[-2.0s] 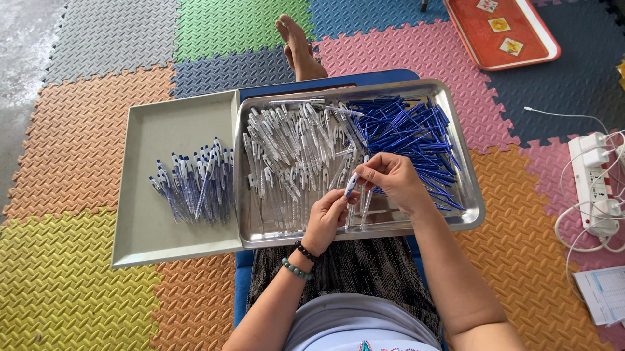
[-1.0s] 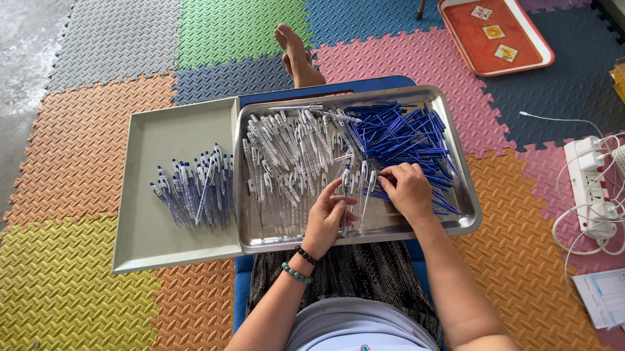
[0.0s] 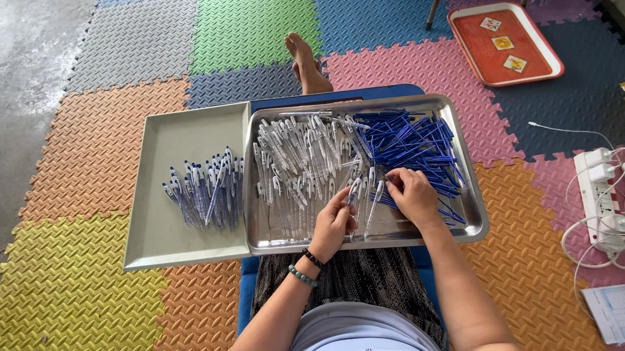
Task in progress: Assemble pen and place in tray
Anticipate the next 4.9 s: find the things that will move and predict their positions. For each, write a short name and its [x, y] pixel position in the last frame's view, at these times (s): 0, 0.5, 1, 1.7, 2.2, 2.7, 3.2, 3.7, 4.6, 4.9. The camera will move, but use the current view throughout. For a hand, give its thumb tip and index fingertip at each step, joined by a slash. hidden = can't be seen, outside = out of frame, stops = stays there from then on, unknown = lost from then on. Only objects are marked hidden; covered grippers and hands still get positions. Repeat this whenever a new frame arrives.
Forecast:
bunch of clear pens with blue refills: [353, 195] [356, 196] [285, 178] hidden hidden hidden hidden hidden hidden hidden
pile of assembled blue pens: [207, 192] [207, 192] [207, 192] [203, 183] [201, 170] stops
left hand: [345, 208]/[351, 191] [348, 211]/[356, 193] [286, 183]/[284, 158] [231, 177]/[206, 170] [228, 154]/[206, 149] [267, 142]/[259, 136] [362, 209]/[359, 202] [353, 204]/[353, 195] [353, 210]/[357, 201] [353, 209]/[357, 201]
right hand: [388, 183]/[388, 177] [388, 185]/[388, 175] [389, 184]/[387, 177] [388, 185]/[387, 177] [389, 186]/[387, 177] [389, 185]/[388, 176] [390, 183]/[391, 176] [380, 174]/[383, 164] [366, 177]/[368, 171] [375, 172]/[372, 171]

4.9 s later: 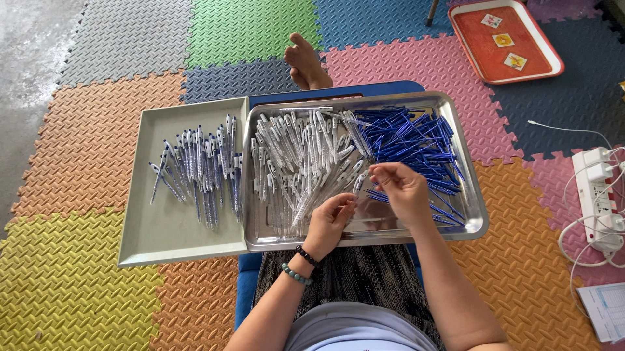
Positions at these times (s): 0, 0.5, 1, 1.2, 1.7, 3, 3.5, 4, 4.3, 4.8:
bunch of clear pen barrels: [356, 189] [353, 186] [353, 186] [355, 186] [357, 187] [349, 188] stops
pair of blue ink refills: hidden hidden hidden hidden hidden hidden hidden [404, 173] [353, 199] [354, 196]
left hand: [353, 207]/[356, 199] [350, 206]/[352, 198] [352, 207]/[352, 199] [352, 208]/[352, 199] [355, 210]/[354, 201] [346, 205]/[345, 189] [345, 207]/[345, 191] [344, 207]/[343, 192] [354, 209]/[348, 202] [350, 205]/[349, 203]
right hand: [375, 170]/[372, 169] [379, 171]/[380, 167] [373, 172]/[377, 150] [377, 164]/[400, 126] [374, 157]/[393, 124] [415, 175]/[414, 173] [401, 177]/[402, 172] [396, 173]/[397, 170] [355, 203]/[356, 200] [354, 200]/[357, 190]

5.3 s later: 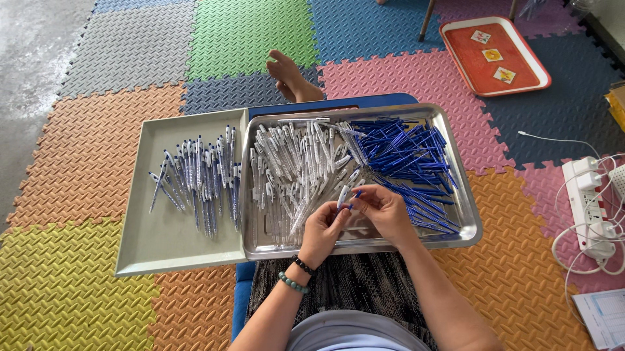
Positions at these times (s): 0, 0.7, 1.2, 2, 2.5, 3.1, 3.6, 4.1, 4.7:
bunch of clear pen barrels: [345, 197] [348, 200] [348, 200] [348, 199] [347, 199] [347, 199] [345, 196] [343, 195] [235, 178]
pair of blue ink refills: [352, 199] [359, 179] [354, 183] hidden hidden hidden hidden hidden hidden
left hand: [347, 212]/[349, 209] [341, 209]/[352, 205] [340, 208]/[353, 205] [339, 207]/[353, 206] [339, 208]/[351, 206] [340, 207]/[352, 206] [338, 208]/[346, 199] [337, 209]/[344, 197] [247, 177]/[245, 168]
right hand: [349, 202]/[351, 190] [360, 178]/[366, 164] [358, 182]/[359, 167] [359, 179]/[356, 176] [355, 185]/[352, 182] [356, 187]/[352, 185] [391, 187]/[392, 186] [382, 193]/[383, 191] [397, 184]/[395, 180]

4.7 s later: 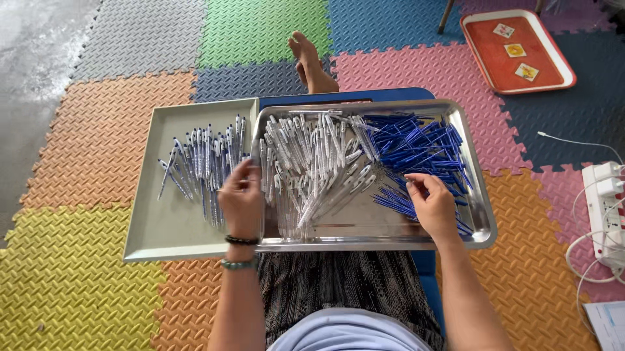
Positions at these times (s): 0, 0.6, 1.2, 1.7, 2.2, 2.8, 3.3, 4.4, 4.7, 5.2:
bunch of clear pen barrels: hidden [354, 193] [361, 190] [373, 201] [373, 200] [376, 200] [357, 194] [360, 196] stops
blue ink refill: hidden hidden hidden hidden hidden hidden hidden [382, 205] [413, 176] [396, 171]
left hand: [256, 169]/[254, 160] [335, 194]/[336, 188] [346, 206]/[346, 200] [365, 220]/[365, 212] [363, 218]/[365, 211] [364, 220]/[365, 212] [354, 216]/[352, 202] [354, 206]/[360, 206] [350, 209]/[360, 203] [353, 213]/[361, 206]
right hand: [410, 184]/[407, 179] [410, 185]/[411, 176] [407, 184]/[410, 175] [397, 175]/[400, 168] [391, 179]/[393, 174] [397, 184]/[393, 181] [415, 199]/[414, 198] [380, 211]/[382, 206] [428, 168]/[423, 163] [405, 161]/[405, 149]

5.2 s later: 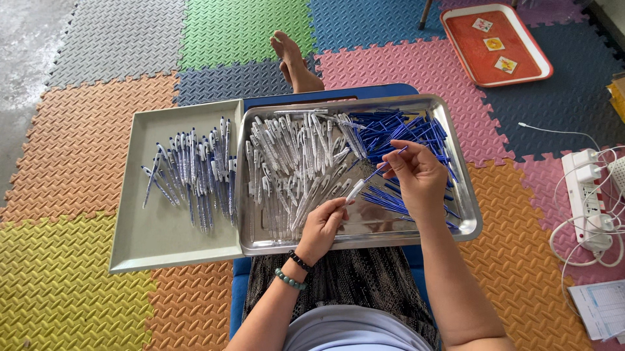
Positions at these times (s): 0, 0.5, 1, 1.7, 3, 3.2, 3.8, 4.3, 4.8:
blue ink refill: [383, 166] [361, 179] [348, 195] hidden hidden hidden hidden hidden hidden
blue ink refill: hidden hidden hidden [398, 190] [373, 175] [371, 176] [365, 177] stops
right hand: [391, 155]/[391, 143] [366, 168]/[373, 161] [361, 174]/[358, 173] [404, 189]/[404, 188] [378, 166]/[372, 171] [373, 168]/[370, 173] [367, 169]/[377, 158] [368, 170]/[370, 161] [368, 171]/[368, 161]

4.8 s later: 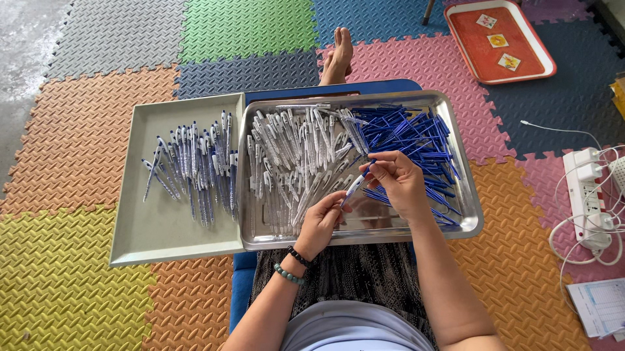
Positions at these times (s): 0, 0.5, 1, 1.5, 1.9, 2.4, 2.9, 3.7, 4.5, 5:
right hand: [371, 167]/[370, 157] [366, 167]/[365, 155] [356, 169]/[357, 159] [349, 170]/[346, 159] [351, 169]/[340, 157] [345, 162]/[341, 147] [346, 168]/[347, 158] [361, 168]/[362, 168] [360, 173]/[363, 177] [362, 174]/[363, 173]

